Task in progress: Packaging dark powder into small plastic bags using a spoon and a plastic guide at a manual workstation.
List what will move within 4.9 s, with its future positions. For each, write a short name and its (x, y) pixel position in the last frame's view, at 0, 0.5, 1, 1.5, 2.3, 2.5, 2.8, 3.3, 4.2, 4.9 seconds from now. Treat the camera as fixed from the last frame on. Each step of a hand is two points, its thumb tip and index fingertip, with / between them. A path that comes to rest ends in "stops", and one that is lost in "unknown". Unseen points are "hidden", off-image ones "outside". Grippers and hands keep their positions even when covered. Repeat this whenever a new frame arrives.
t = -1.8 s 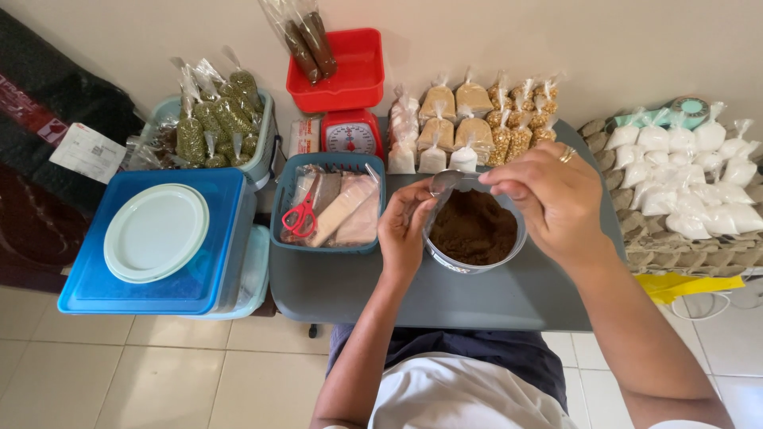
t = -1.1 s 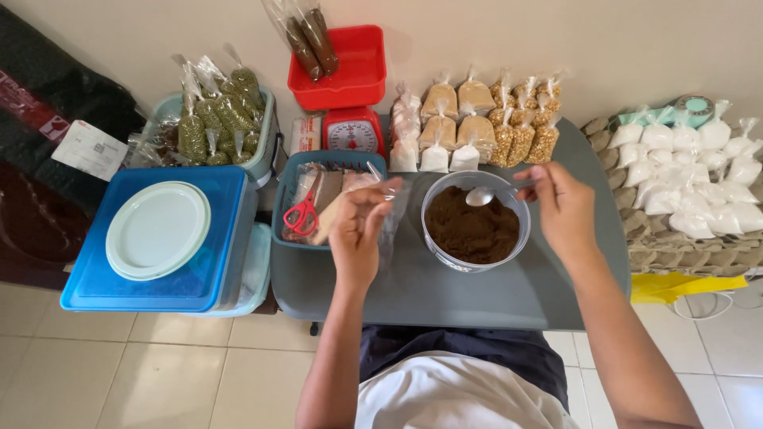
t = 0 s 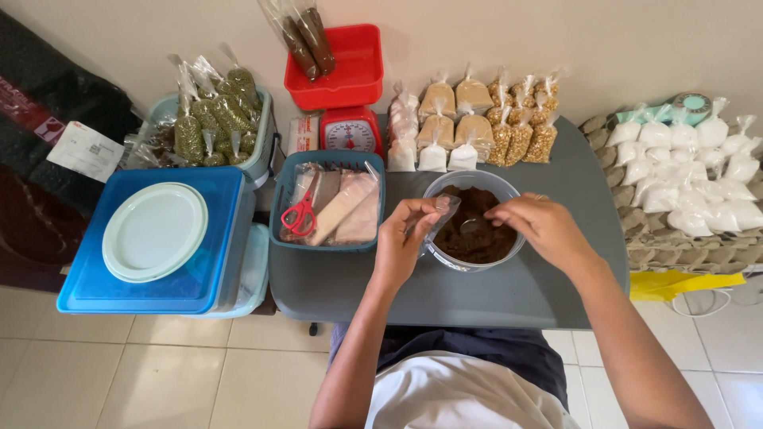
metal spoon: (485, 222) (484, 228) (494, 222) (528, 217) (543, 186) (537, 177) (525, 178) (515, 181) (502, 187) (480, 193)
narrow clear plastic bag: (434, 223) (440, 223) (441, 224) (441, 224) (458, 220) (462, 218) (463, 218) (465, 215) (461, 214) (446, 214)
left hand: (438, 215)/(438, 211) (445, 214)/(446, 211) (449, 214)/(449, 210) (451, 216)/(450, 213) (456, 217)/(461, 213) (461, 217)/(465, 213) (461, 216)/(464, 212) (473, 214)/(467, 208) (476, 222)/(463, 208) (474, 215)/(451, 193)
right hand: (495, 214)/(490, 219) (492, 208)/(489, 223) (512, 201)/(501, 217) (556, 192)/(538, 206) (593, 156)/(568, 170) (585, 143)/(561, 158) (567, 138)/(546, 157) (548, 139)/(528, 160) (527, 151)/(511, 174) (496, 181)/(485, 193)

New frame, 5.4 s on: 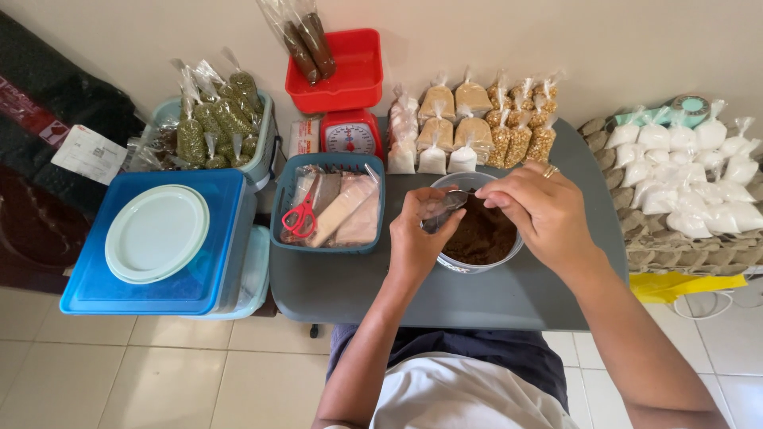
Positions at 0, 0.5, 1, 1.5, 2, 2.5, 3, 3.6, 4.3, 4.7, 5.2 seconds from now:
metal spoon: (473, 193) (519, 170) (521, 192) (520, 195) (508, 206) (495, 225) (493, 227) (503, 220) (500, 223) (521, 222) (523, 197)
narrow clear plastic bag: (439, 213) (415, 219) (400, 219) (390, 223) (371, 243) (433, 217) (427, 226) (424, 229) (430, 223) (442, 223) (449, 225)
left hand: (464, 211)/(442, 193) (421, 195)/(412, 184) (404, 190)/(389, 182) (396, 190)/(381, 182) (378, 196)/(360, 190) (455, 208)/(454, 200) (451, 215)/(437, 209) (451, 221)/(431, 228) (442, 226)/(428, 227) (451, 226)/(434, 229) (455, 228)/(447, 228)
right hand: (490, 193)/(481, 200) (590, 166)/(554, 168) (571, 177)/(540, 190) (566, 180)/(536, 189) (536, 186)/(519, 198) (509, 206)/(505, 219) (510, 208)/(498, 222) (527, 197)/(513, 211) (529, 198)/(514, 211) (556, 198)/(536, 209) (569, 168)/(544, 182)

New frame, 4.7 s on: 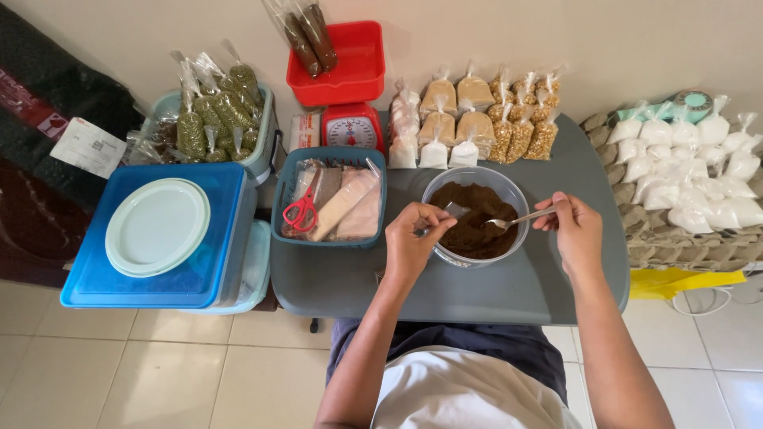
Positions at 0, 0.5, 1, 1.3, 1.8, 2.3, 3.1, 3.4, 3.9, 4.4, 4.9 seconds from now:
metal spoon: (522, 218) (523, 193) (514, 191) (510, 192) (502, 193) (507, 187) (508, 189) (504, 192) (506, 188) hidden (441, 202)
narrow clear plastic bag: (444, 219) (451, 221) (454, 221) (453, 221) (455, 222) (457, 221) (458, 230) (459, 229) (461, 218) (441, 218) (413, 222)
left hand: (453, 222)/(436, 225) (457, 224)/(449, 224) (457, 225)/(451, 223) (458, 227)/(453, 223) (463, 224)/(458, 217) (469, 223)/(461, 217) (461, 227)/(458, 219) (465, 227)/(460, 217) (472, 227)/(465, 210) (449, 204)/(444, 192) (413, 195)/(406, 188)
right hand: (558, 195)/(538, 206) (572, 165)/(547, 179) (554, 156)/(532, 174) (550, 157)/(529, 174) (534, 155)/(516, 172) (536, 153)/(516, 170) (532, 153)/(515, 171) (526, 154)/(512, 173) (520, 152)/(504, 174) (481, 170)/(473, 190) (459, 202)/(452, 203)

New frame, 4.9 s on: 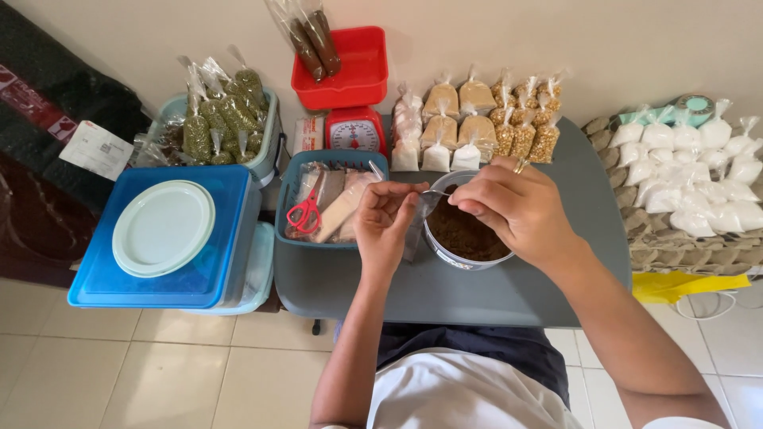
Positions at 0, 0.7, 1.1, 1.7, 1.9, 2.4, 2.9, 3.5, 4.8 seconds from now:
metal spoon: (444, 193) hidden (503, 219) (479, 223) stops
narrow clear plastic bag: (416, 223) (416, 224) (414, 225) (413, 224) (417, 224) (418, 185) (422, 189) (419, 200) (418, 206)
left hand: (416, 196)/(408, 189) (420, 194)/(408, 193) (424, 190)/(408, 184) (425, 188)/(409, 178) (432, 191)/(415, 179) (418, 232)/(404, 202) (421, 245)/(410, 220) (415, 261)/(406, 232) (412, 247)/(401, 221)
right hand: (461, 202)/(455, 203) (585, 171)/(550, 171) (520, 203)/(519, 201) (499, 196)/(511, 183) (425, 215)/(432, 187) (416, 148)/(421, 148) (430, 123)/(433, 121) (412, 152)/(419, 147) (416, 176)/(419, 174)

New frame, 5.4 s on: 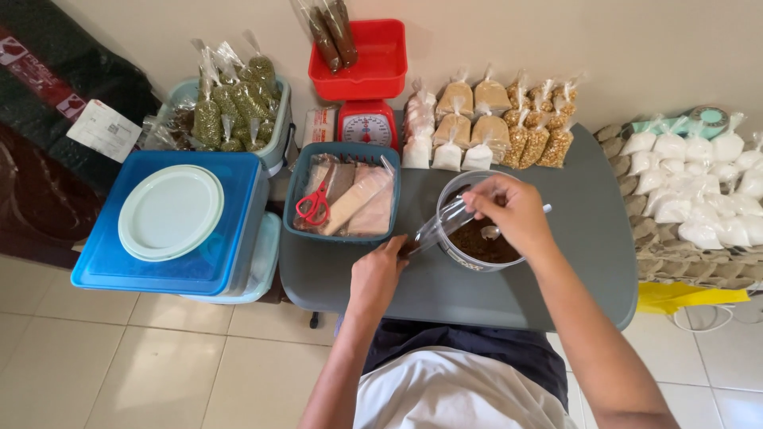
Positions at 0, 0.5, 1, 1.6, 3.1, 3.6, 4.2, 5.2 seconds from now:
metal spoon: (498, 229) (498, 229) (498, 229) (498, 229) (510, 221) (508, 218) (501, 217) (545, 215)
narrow clear plastic bag: (441, 223) (457, 216) (457, 212) (455, 221) (407, 229) (415, 210) (459, 217) (459, 218)
left hand: (404, 264)/(403, 240) (474, 204)/(470, 189) (459, 224)/(452, 202) (471, 221)/(460, 195) (406, 211)/(403, 206) (411, 212)/(409, 206) (461, 217)/(460, 211) (463, 219)/(462, 211)
right hand: (468, 199)/(469, 198) (465, 209)/(471, 206) (474, 209)/(479, 197) (473, 213)/(477, 198) (516, 213)/(514, 207) (517, 210)/(511, 205) (507, 207)/(504, 210) (580, 198)/(558, 205)

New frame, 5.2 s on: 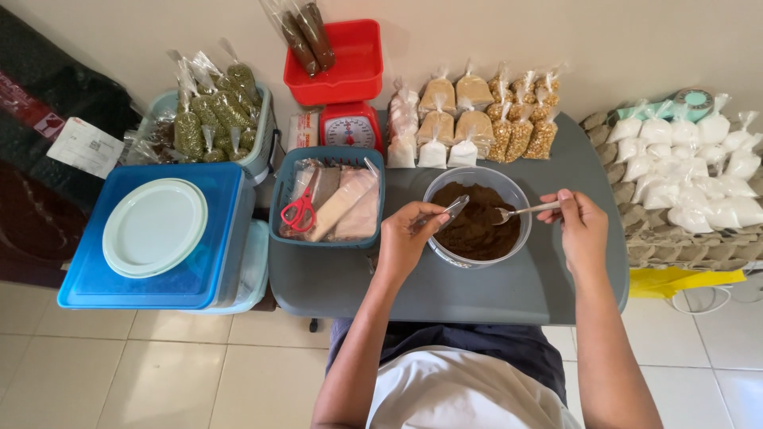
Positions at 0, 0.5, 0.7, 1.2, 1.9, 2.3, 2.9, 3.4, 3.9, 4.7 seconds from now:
metal spoon: (528, 210) (533, 203) (535, 190) (520, 186) (511, 189) (505, 189) (498, 188) (503, 192) (492, 199) (495, 195)
narrow clear plastic bag: (442, 218) (444, 219) (447, 219) (449, 218) (451, 218) (451, 218) (450, 216) (458, 216) (454, 217) (448, 215)
left hand: (446, 219)/(445, 211) (450, 221)/(447, 213) (449, 223)/(449, 214) (451, 221)/(450, 213) (453, 221)/(453, 213) (459, 220)/(456, 215) (464, 219)/(454, 205) (479, 216)/(466, 204) (458, 217)/(457, 198) (451, 205)/(450, 197)
right hand: (564, 191)/(543, 199) (576, 185)/(553, 192) (590, 168)/(566, 176) (562, 153)/(540, 168) (548, 154)/(530, 169) (539, 155)/(520, 171) (531, 155)/(513, 172) (530, 160)/(512, 179) (517, 182)/(504, 196) (533, 203)/(512, 197)

